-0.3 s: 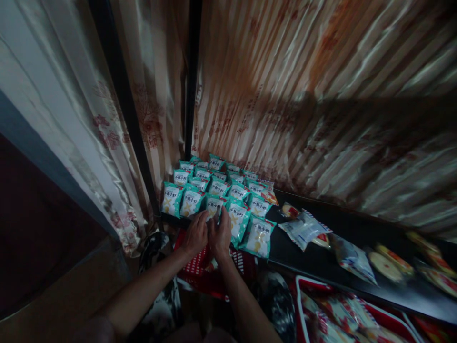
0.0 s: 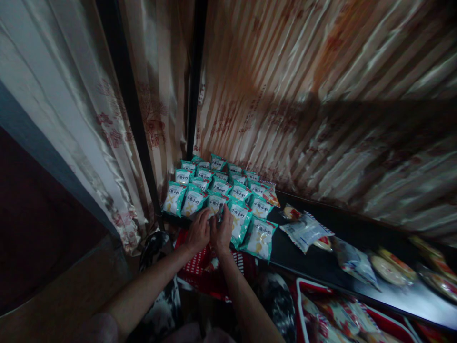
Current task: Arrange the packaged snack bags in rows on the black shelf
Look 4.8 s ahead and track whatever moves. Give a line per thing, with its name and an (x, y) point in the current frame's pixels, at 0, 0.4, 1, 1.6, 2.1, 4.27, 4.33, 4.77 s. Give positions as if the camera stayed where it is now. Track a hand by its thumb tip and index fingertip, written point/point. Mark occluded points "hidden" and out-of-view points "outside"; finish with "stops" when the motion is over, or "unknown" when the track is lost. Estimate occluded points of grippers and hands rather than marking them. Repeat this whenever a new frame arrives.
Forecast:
right hand: (217, 217)/(224, 204) (215, 216)/(217, 205) (215, 216)/(216, 207) (224, 197)/(226, 191) (218, 194)/(220, 189) (216, 180)/(220, 178) stops

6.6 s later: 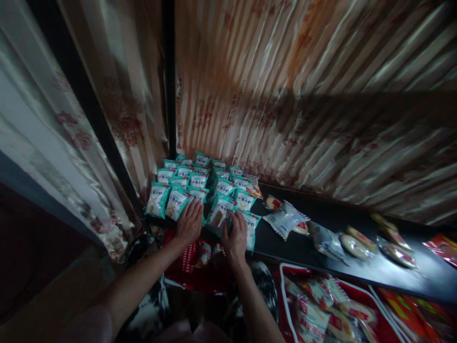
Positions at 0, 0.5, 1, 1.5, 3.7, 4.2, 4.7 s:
right hand: (228, 223)/(228, 213) (230, 199)/(234, 193) (226, 192)/(226, 194) (223, 187)/(223, 187) (234, 168)/(222, 172) (231, 168)/(222, 171) (235, 167)/(231, 169)

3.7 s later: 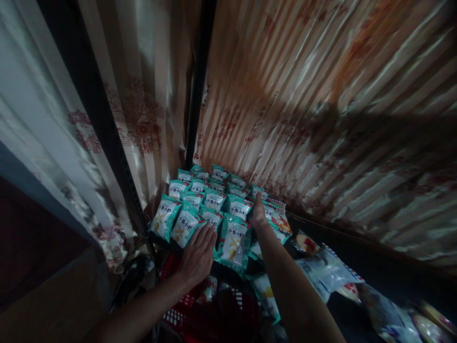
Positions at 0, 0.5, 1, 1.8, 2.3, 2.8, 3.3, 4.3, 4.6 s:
teal and white snack bag: (266, 293) (266, 293) (266, 293) (266, 293) (266, 293) (266, 293) (266, 293) (284, 297) (259, 285)
teal and white snack bag: (233, 242) (233, 242) (233, 242) (233, 236) (236, 231) (232, 228) (232, 230) (235, 221) (235, 221)
teal and white snack bag: (209, 220) (210, 220) (210, 225) (211, 237) (212, 236) (212, 236) (211, 250) stops
left hand: (211, 250)/(218, 234) (210, 249)/(218, 234) (211, 250)/(217, 235) (210, 251)/(217, 236) (209, 253)/(217, 235) (212, 255)/(226, 241) stops
right hand: (258, 191)/(242, 193) (254, 190)/(242, 192) (261, 192)/(255, 193) (239, 245)/(248, 235) (242, 245)/(252, 233) (237, 241)/(246, 229) (240, 254)/(249, 238) (271, 301)/(300, 298) (248, 292)/(273, 279)

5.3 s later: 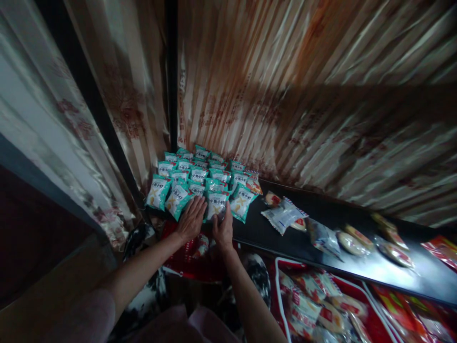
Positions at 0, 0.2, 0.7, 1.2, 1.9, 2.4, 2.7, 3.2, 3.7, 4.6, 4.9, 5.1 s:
left hand: (201, 216)/(208, 204) (201, 223)/(209, 211) (181, 208)/(178, 193) (180, 205)/(177, 192) (183, 202)/(185, 190) (183, 198)/(187, 187) stops
right hand: (217, 216)/(228, 203) (217, 216)/(227, 203) (211, 215)/(226, 203) (211, 215)/(225, 202) (211, 215)/(224, 202) (211, 214)/(224, 203) (212, 214)/(226, 202) (213, 216)/(230, 204) (200, 185)/(196, 181) (192, 176)/(194, 177) stops

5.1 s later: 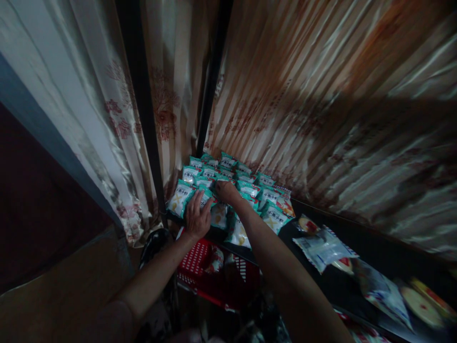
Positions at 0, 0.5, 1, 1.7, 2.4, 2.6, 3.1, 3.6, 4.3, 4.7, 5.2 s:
left hand: (207, 210)/(213, 200) (205, 205)/(208, 198) (206, 205)/(209, 196) (207, 207)/(208, 195) (207, 206)/(211, 196) (207, 207)/(210, 196) (207, 208)/(205, 195) (202, 206)/(204, 193) (188, 205)/(192, 193) (186, 202)/(182, 188) (181, 199)/(175, 186)
right hand: (217, 187)/(217, 189) (218, 186)/(217, 188) (219, 186)/(218, 189) (218, 187)/(218, 190) (219, 187)/(218, 189) (219, 186)/(217, 188) (210, 213)/(206, 207) (211, 223)/(205, 213) (200, 225)/(195, 213) stops

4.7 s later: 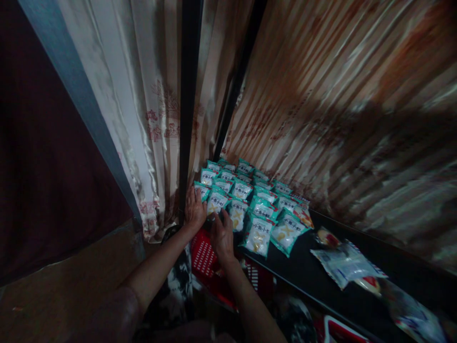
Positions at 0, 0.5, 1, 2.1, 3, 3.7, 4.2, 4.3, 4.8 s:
left hand: (204, 202)/(200, 189) (199, 199)/(194, 186) (198, 198)/(193, 186) (207, 203)/(200, 189) (226, 226)/(230, 214) (245, 247)/(251, 236) (241, 238)/(246, 227) (237, 233)/(242, 222) (242, 228)/(236, 209)
right hand: (217, 224)/(213, 213) (217, 224)/(212, 212) (215, 221)/(212, 210) (217, 220)/(212, 208) (233, 235)/(229, 223) (262, 249)/(272, 238) stops

